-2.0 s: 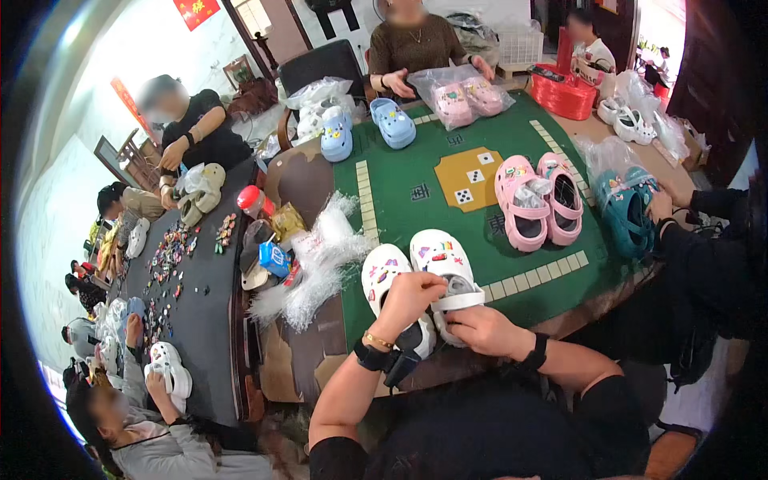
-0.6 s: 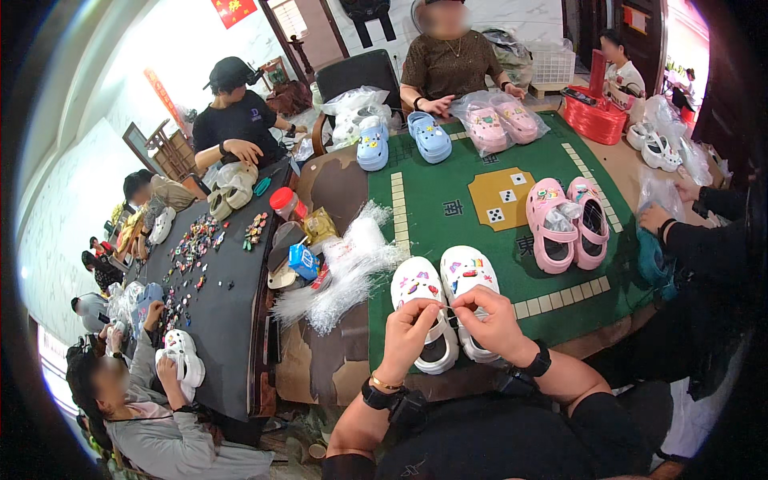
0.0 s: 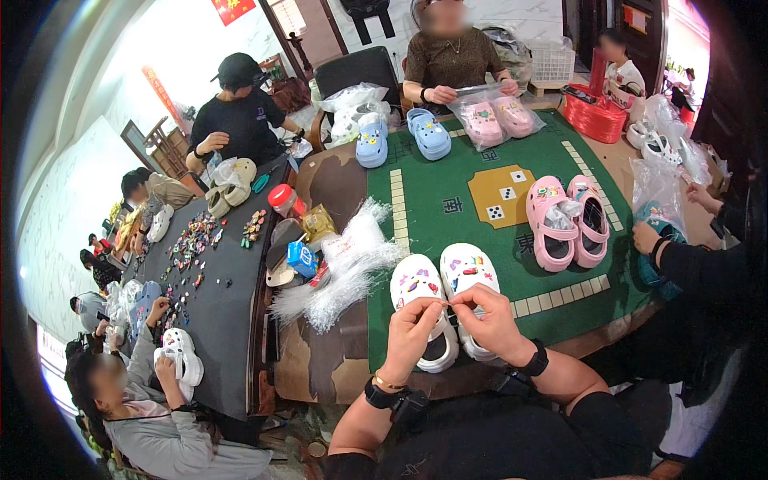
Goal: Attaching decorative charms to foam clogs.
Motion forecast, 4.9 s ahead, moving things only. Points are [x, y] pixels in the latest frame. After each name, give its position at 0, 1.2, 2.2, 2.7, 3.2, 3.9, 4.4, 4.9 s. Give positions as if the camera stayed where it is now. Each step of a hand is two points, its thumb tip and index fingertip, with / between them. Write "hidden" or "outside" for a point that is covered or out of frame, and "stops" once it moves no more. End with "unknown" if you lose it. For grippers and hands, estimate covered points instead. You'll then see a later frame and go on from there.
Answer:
white clog with butterfly charms: [418, 292] [418, 292] [418, 292] [416, 294] [416, 289] [421, 309] stops
thin plastic loop tie: [448, 304] [448, 309] [448, 311] [451, 319] hidden hidden hidden hidden
left hand: [437, 307]/[445, 305] [440, 309]/[447, 312] [446, 316]/[446, 317] [446, 326]/[445, 321] [438, 333]/[438, 331] [385, 342]/[373, 328] [389, 348]/[379, 335] [389, 347]/[380, 336]
right hand: [457, 307]/[455, 302] [457, 310]/[456, 305] [456, 313]/[456, 310] [456, 325]/[458, 320] [462, 338]/[465, 332] [483, 333]/[485, 307] [446, 354]/[446, 343] [449, 353]/[448, 343]

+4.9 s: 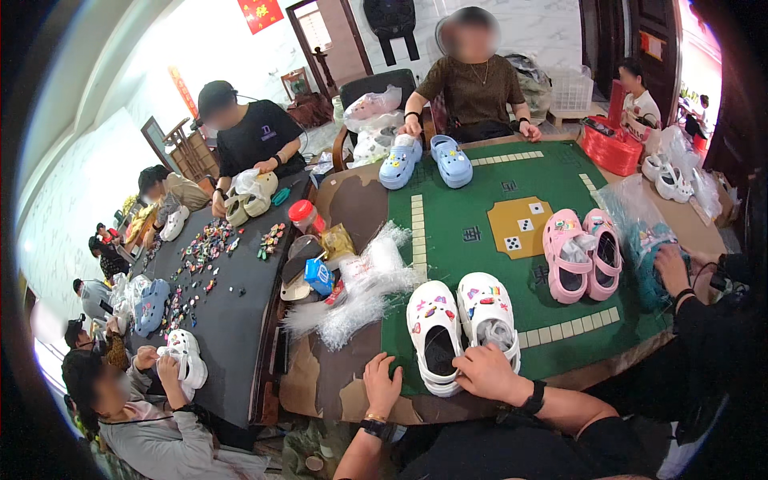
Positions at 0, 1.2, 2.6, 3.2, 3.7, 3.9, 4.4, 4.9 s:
white clog with butterfly charms: [436, 336] [506, 234] [474, 219] [474, 221] [470, 258] [462, 318] stops
white clog with charms and plastic stuffing: [488, 320] [559, 186] [526, 215] [527, 216] [518, 236] [509, 281] [508, 301] [508, 301]
thin plastic loop tie: hidden hidden hidden hidden hidden hidden [391, 333] [523, 364]
left hand: [398, 369]/[391, 358] [400, 369]/[393, 358] [386, 387]/[378, 374] [382, 355]/[376, 342] [366, 325]/[363, 326] [365, 326]/[361, 327] [393, 339]/[390, 339] [519, 367]/[517, 363]
right hand: [460, 378]/[460, 368] [579, 234]/[584, 220] [490, 256]/[493, 223] [495, 257]/[482, 228] [490, 270]/[490, 258] [489, 338]/[490, 330] [536, 334]/[533, 326] [525, 366]/[523, 362]

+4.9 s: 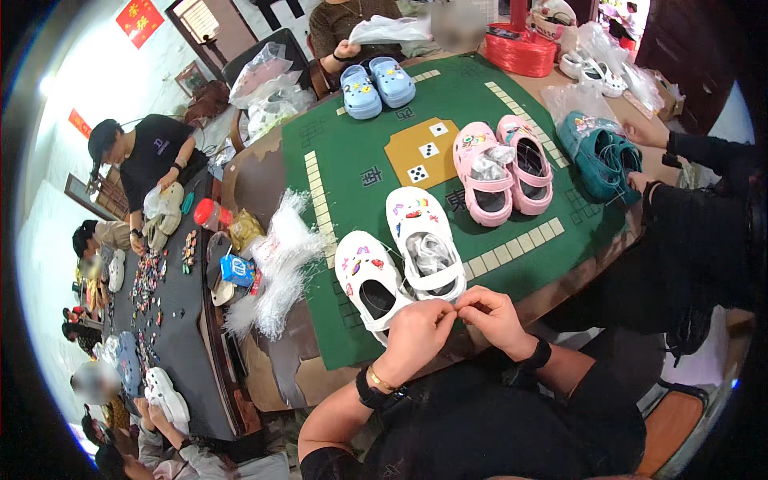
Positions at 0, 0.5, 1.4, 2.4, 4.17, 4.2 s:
thin plastic loop tie: [456, 310] [459, 249] [451, 264] [466, 256] stops
left hand: [452, 315]/[449, 310] [448, 261]/[451, 251] [444, 263]/[441, 260] [457, 248]/[453, 247] [460, 256]/[456, 253] [460, 256]/[456, 253]
right hand: [460, 310]/[456, 307] [472, 287]/[477, 285] [460, 277]/[462, 275] [473, 251]/[473, 252] [466, 251]/[467, 250] [466, 251]/[468, 251]

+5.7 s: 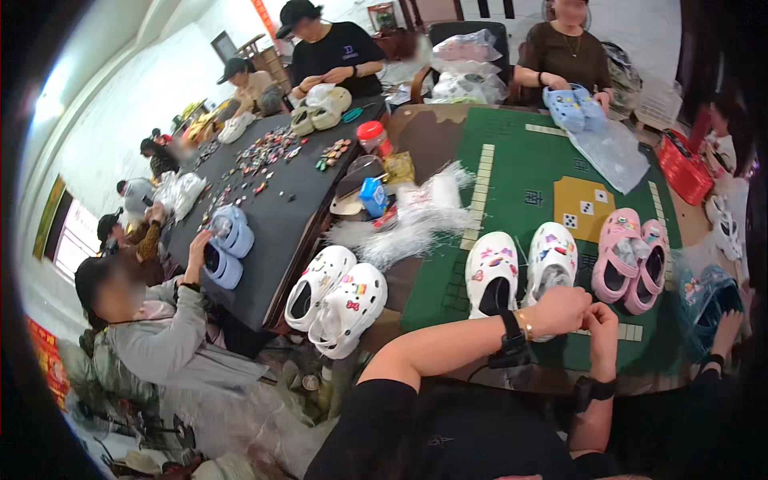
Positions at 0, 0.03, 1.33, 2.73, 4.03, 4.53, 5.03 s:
white clog with butterfly charms: [493, 276] [493, 276] [520, 273] [667, 221] stops
white clog with charms and plastic stuffing: [552, 266] [552, 266] [558, 263] [682, 268] stops
white clog with smiley charms: [318, 286] [318, 286] [319, 282] [472, 280] stops
white clog with red bow charm: [349, 310] [349, 310] [350, 306] [517, 289] [522, 288] [516, 297] [517, 296]
left hand: [579, 315]/[577, 310] [579, 317]/[577, 311] [318, 303]/[312, 301] [503, 356]/[522, 328] [511, 331]/[509, 323] [456, 273]/[456, 265] [408, 269]/[406, 269]
right hand: [586, 309]/[584, 315] [586, 308]/[585, 315] [560, 273]/[559, 266] [520, 339]/[539, 298] [520, 335]/[525, 322] [522, 326]/[530, 314] [541, 330]/[548, 314]

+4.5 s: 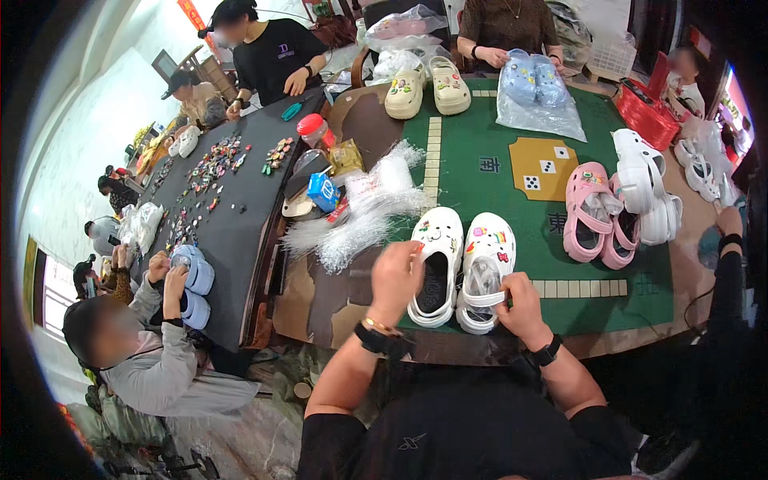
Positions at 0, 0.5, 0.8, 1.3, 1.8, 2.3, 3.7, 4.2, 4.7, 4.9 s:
left hand: [418, 258]/[416, 249] [372, 258]/[370, 259] [390, 249]/[389, 247] [481, 286]/[481, 280] [419, 268]/[432, 253] [359, 239]/[356, 228] [429, 274]/[426, 270] [471, 355]/[468, 353] [449, 345]/[446, 344] [443, 345]/[442, 341]
right hand: [498, 300]/[504, 287] [519, 301]/[522, 284] [524, 296]/[523, 286] [508, 294]/[504, 286] [548, 279]/[543, 283] [558, 283]/[554, 287] [516, 314]/[513, 315] [516, 316]/[513, 318] [522, 313]/[519, 315] [527, 312]/[523, 313]

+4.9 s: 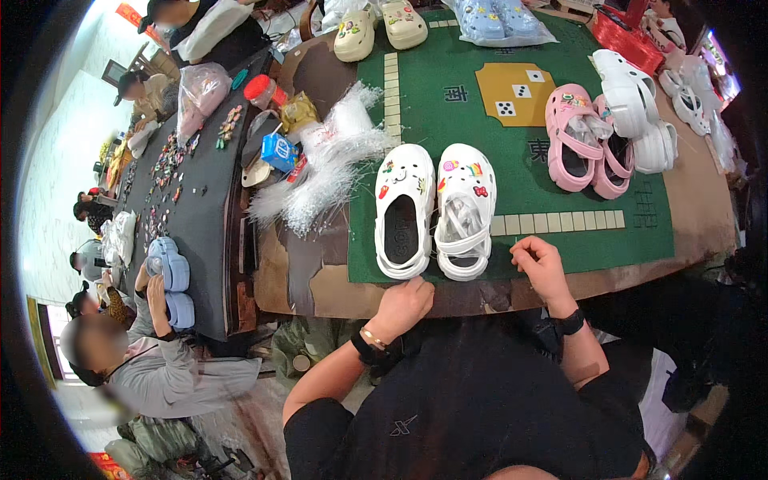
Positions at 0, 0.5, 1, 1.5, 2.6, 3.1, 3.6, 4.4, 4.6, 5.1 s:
thin plastic loop tie: hidden hidden hidden hidden [482, 225] [484, 217] [498, 221] stops
left hand: [431, 296]/[429, 292] [433, 294]/[430, 293] [312, 243]/[307, 245] [337, 230]/[341, 218] [463, 234]/[469, 227] [470, 224]/[466, 219] [489, 221]/[489, 218] [487, 227]/[485, 223] stops
right hand: [517, 251]/[513, 253] [514, 249]/[511, 251] [518, 243]/[514, 245] [510, 254]/[508, 246] [485, 252]/[490, 223] [488, 246]/[491, 222] [500, 230]/[501, 229] [498, 224]/[501, 212] stops

